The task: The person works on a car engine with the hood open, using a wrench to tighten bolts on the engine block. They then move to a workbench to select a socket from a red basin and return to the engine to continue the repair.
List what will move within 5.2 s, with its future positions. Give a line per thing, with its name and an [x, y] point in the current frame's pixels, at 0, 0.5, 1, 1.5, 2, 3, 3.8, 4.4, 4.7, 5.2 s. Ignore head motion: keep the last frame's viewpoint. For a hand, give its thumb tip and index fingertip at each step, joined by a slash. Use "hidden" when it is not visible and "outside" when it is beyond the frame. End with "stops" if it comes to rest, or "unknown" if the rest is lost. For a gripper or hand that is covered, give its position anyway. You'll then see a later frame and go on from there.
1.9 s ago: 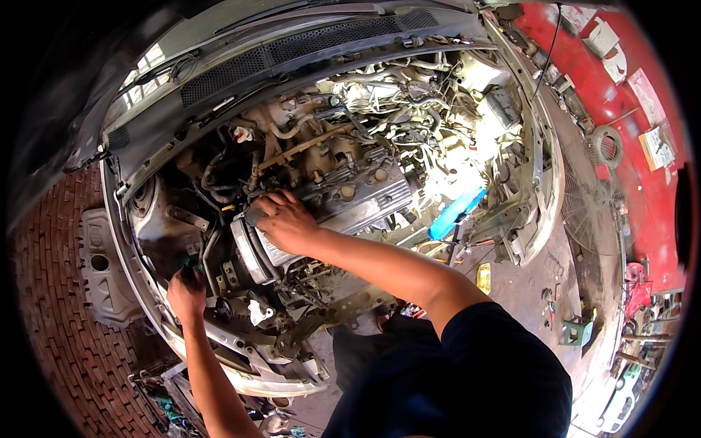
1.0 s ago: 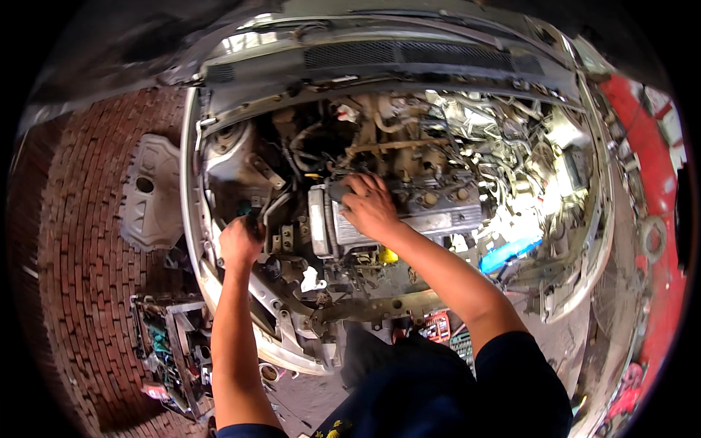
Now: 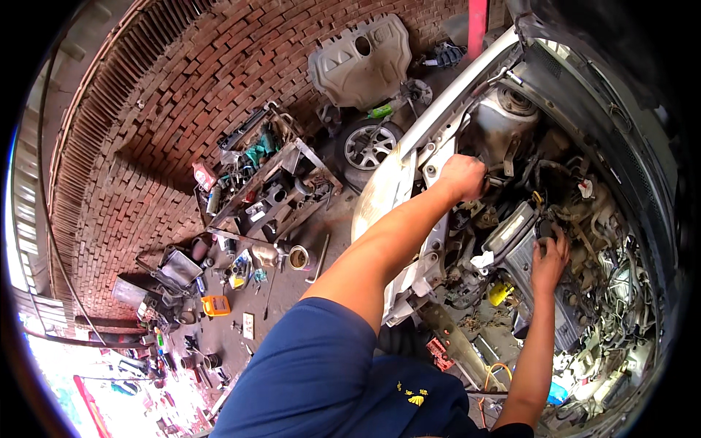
teal cloth rag: [256, 152] [256, 152] [256, 152] [256, 152] [256, 152] [256, 152] [256, 152] [255, 151] [238, 153] [202, 190]
left hand: [486, 184]/[472, 180] [475, 176]/[468, 168] [472, 173]/[467, 165] [473, 171]/[465, 163] [470, 173]/[459, 167] [231, 253]/[237, 258] [250, 321]/[255, 327] [222, 261]/[228, 268] [219, 266]/[224, 272] [197, 202]/[206, 207]
right hand: [537, 245]/[543, 245] [514, 260]/[528, 248] [521, 336]/[531, 333] [573, 323]/[579, 321] [545, 298]/[556, 292] [333, 263]/[339, 258] [257, 186]/[261, 185] [260, 166]/[259, 154] [241, 157]/[243, 154] [204, 187]/[204, 190]

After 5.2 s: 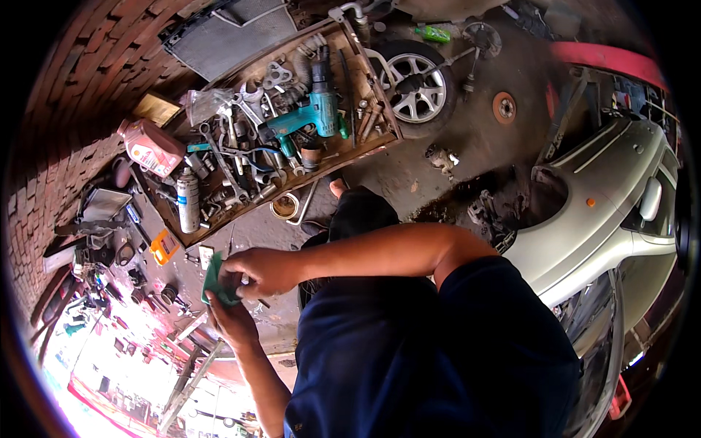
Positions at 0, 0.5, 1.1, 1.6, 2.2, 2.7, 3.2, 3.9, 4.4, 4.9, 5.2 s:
teal cloth rag: [218, 280] [303, 243] [239, 246] [275, 244] [226, 281] [259, 282] [231, 277] [248, 288] [277, 289] [274, 303] [281, 309]
teal cordless drill: [321, 109] [321, 109] [321, 109] [321, 109] [321, 109] [321, 109] [321, 109] [321, 109] [333, 107] [357, 98] [351, 98]
left hand: [208, 292]/[214, 273] [299, 253]/[303, 230] [238, 253]/[242, 240] [306, 259]/[296, 226] [244, 286]/[228, 267] [295, 287]/[283, 259] [238, 277]/[238, 260] [248, 294]/[248, 280] [270, 294]/[275, 291] [268, 303]/[275, 303] [275, 309]/[283, 310]
right hand: [241, 298]/[227, 283] [279, 269]/[270, 262] [276, 257]/[274, 250] [251, 238]/[251, 233] [243, 271]/[240, 266] [251, 269]/[247, 261] [279, 290]/[281, 287] [242, 171]/[236, 158] [337, 134]/[325, 115] [402, 109]/[402, 88] [346, 131]/[339, 111]

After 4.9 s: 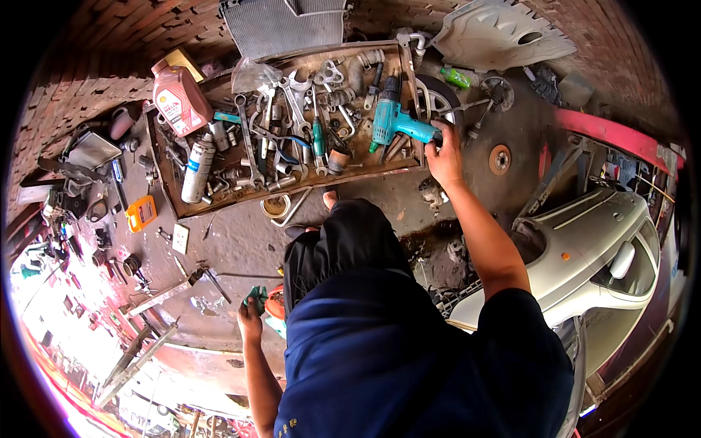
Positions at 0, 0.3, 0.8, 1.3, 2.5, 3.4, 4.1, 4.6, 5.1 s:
teal cloth rag: [256, 298] [262, 305] [269, 309] [266, 301] [277, 308] [275, 324] [245, 324] [247, 302] [307, 330]
small metal fastener: hidden hidden hidden hidden [315, 132] [252, 275] [237, 320] hidden hidden
left hand: [249, 297]/[255, 299] [255, 305]/[260, 308] [261, 308]/[268, 310] [258, 303]/[264, 305] [267, 309]/[274, 309] [263, 324]/[267, 322] [246, 327]/[244, 320] [242, 303]/[243, 299] [303, 330]/[301, 326]
right hand: [430, 140]/[436, 122] [378, 146]/[378, 126] [326, 164]/[337, 131] [301, 135]/[317, 103] [324, 127]/[313, 127] [257, 270]/[253, 272] [244, 326]/[242, 318] [251, 253]/[249, 243] [208, 163]/[189, 159]

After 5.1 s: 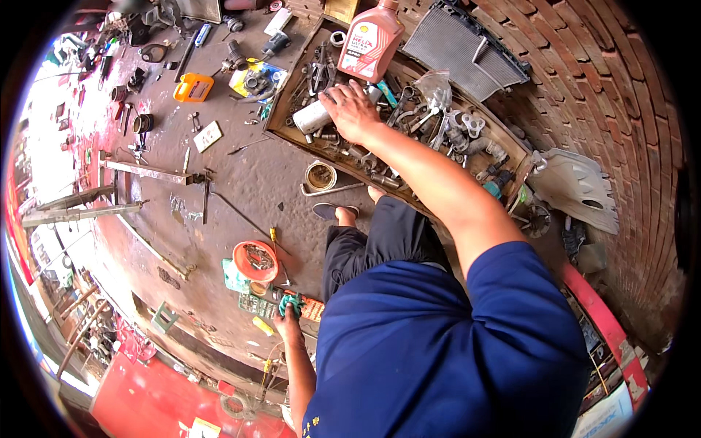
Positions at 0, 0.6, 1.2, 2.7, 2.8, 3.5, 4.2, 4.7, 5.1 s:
teal cloth rag: [290, 304] [293, 297] [299, 302] [300, 315] [302, 314] [297, 310] [307, 315] [308, 315] [324, 320]
white and blue spray can: [320, 113] [460, 119] [473, 120] stops
left hand: [288, 302]/[286, 297] [293, 296]/[289, 291] [296, 301]/[291, 298] [299, 311]/[296, 308] [300, 311]/[298, 308] [297, 307]/[295, 305] [305, 313]/[302, 313] [306, 314]/[305, 312] [319, 315]/[323, 319]
right hand: [337, 111]/[323, 93] [461, 139]/[476, 115] [341, 136]/[338, 118] [374, 119]/[380, 121] [375, 118]/[380, 119] [361, 161]/[354, 153] [378, 140]/[376, 131] [368, 164]/[372, 157] [333, 214]/[338, 210]

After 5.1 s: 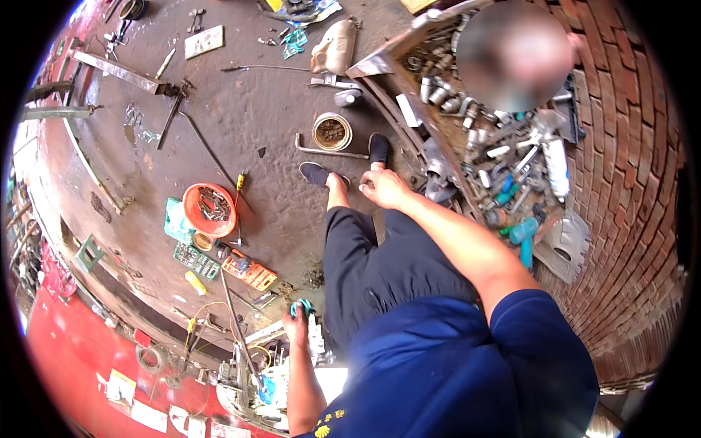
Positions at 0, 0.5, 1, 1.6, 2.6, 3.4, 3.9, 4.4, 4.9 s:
teal cloth rag: [300, 309] [309, 325] [321, 321] [315, 312] [225, 230] [215, 243] stops
open red tin can with handle: [331, 132] [331, 132] [333, 128] [245, 122] [181, 172] stops
left hand: [297, 303]/[297, 307] [312, 321]/[311, 316] [318, 308]/[320, 309] [305, 304]/[311, 303] [221, 232]/[223, 227] [212, 243]/[213, 236] stops
right hand: [362, 189]/[366, 184] [340, 144]/[343, 149] [349, 127]/[357, 133] [263, 113]/[278, 105] [209, 192]/[211, 184] [225, 202]/[218, 192] [222, 199]/[219, 190] [216, 192]/[214, 186] [230, 201]/[229, 195]

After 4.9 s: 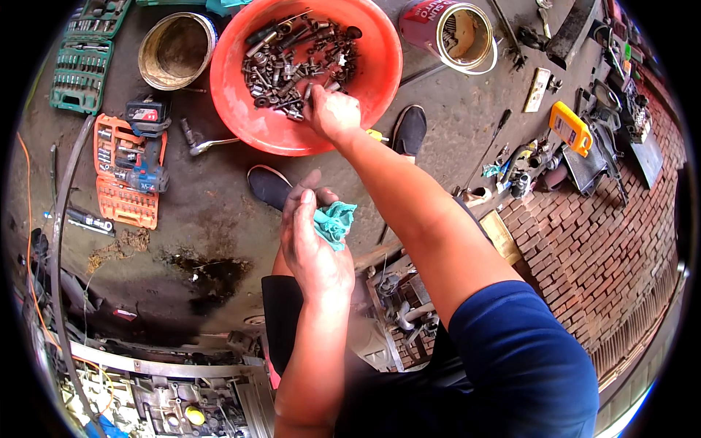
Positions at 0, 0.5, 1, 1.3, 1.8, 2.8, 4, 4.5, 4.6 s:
teal cloth rag: [334, 222] [321, 224] [320, 226] [327, 224] [339, 223] [300, 210] [325, 200] stops
left hand: [300, 194]/[312, 173] [290, 197]/[302, 177] [288, 198]/[302, 178] [296, 195]/[309, 176] [307, 195]/[318, 176] [286, 198]/[285, 180] [318, 190]/[316, 181] stops
right hand: [309, 106]/[317, 97] [294, 125]/[298, 119] [317, 80]/[327, 74] [326, 85]/[337, 81] [323, 82]/[328, 75] [295, 190]/[298, 183] [302, 117]/[298, 99] [325, 105]/[330, 88] [323, 105]/[328, 91]

